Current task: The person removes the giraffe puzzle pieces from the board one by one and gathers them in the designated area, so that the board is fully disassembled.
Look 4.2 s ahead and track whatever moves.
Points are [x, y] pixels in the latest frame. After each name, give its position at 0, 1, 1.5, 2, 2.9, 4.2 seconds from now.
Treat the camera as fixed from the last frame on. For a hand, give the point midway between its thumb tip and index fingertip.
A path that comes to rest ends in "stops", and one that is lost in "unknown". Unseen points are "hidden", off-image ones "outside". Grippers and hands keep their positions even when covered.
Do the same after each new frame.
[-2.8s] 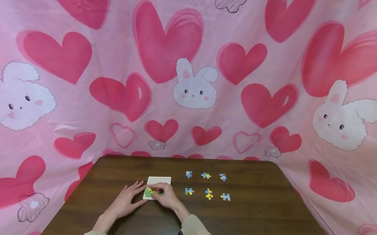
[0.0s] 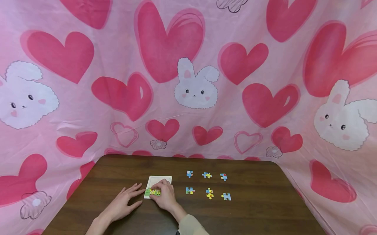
green corner puzzle piece with yellow patch: [148, 193] [146, 193] [151, 185] [166, 179] [189, 195] [188, 212]
right hand: [148, 195] [146, 197] [152, 190] [166, 184] [190, 200] [187, 211]

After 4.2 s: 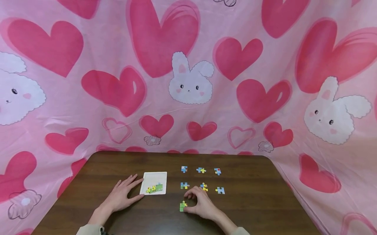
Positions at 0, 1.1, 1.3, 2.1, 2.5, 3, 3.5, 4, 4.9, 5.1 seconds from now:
yellow and green giraffe-legs puzzle piece: [151, 189] [152, 190] [152, 190] [152, 192] [153, 189] [161, 182] [173, 176] [183, 177] [199, 200] [201, 204]
right hand: [183, 206] [155, 193] [153, 195] [151, 196] [153, 193] [162, 185] [174, 179] [184, 181] [200, 203] [203, 208]

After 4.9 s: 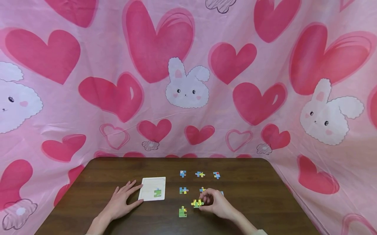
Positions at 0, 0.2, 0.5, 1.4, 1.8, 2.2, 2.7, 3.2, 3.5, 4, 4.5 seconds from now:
yellow and green giraffe-legs puzzle piece: [197, 204] [200, 208] [202, 212] stops
right hand: [199, 207] [202, 212] [203, 215] [202, 205] [193, 198] [179, 193] [165, 189] [157, 190] [156, 193] [156, 195] [157, 196]

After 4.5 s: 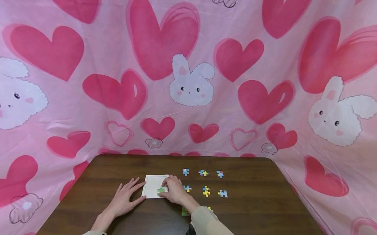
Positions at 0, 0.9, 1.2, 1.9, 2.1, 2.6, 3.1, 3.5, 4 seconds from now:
green corner puzzle piece with blue tab: [161, 190] [161, 192] [160, 192] [166, 182] [172, 178] [189, 178] [209, 190] [218, 206] hidden
right hand: [160, 194] [158, 197] [158, 196] [165, 185] [171, 181] [188, 181] [209, 193] [218, 209] unknown

